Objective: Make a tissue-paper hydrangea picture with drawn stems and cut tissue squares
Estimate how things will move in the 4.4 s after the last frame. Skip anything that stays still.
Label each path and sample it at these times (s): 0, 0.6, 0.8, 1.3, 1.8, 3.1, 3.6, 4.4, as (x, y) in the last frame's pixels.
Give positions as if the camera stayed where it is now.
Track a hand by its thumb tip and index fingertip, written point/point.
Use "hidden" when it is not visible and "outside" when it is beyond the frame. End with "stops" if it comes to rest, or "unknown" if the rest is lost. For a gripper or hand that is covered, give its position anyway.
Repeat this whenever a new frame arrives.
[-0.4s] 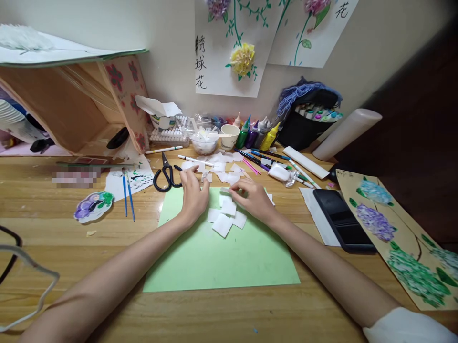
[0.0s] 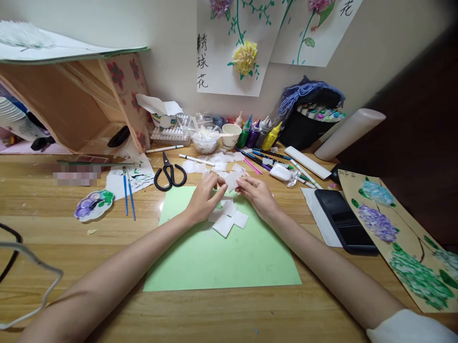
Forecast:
small white layered tissue square: (231, 180) (233, 182) (230, 180) (232, 183) (232, 188) (228, 193) (227, 193) (231, 190)
left hand: (226, 184)/(226, 189) (227, 187)/(224, 191) (227, 187)/(224, 187) (227, 187)/(226, 191) (230, 187)/(231, 186) (222, 186)/(220, 188) (222, 186)/(219, 188) (232, 196)/(234, 192)
right hand: (237, 180)/(235, 184) (235, 184)/(236, 184) (232, 186)/(231, 186) (231, 188)/(232, 181) (231, 189)/(233, 184) (232, 192)/(233, 195) (231, 194)/(233, 197) (232, 191)/(233, 194)

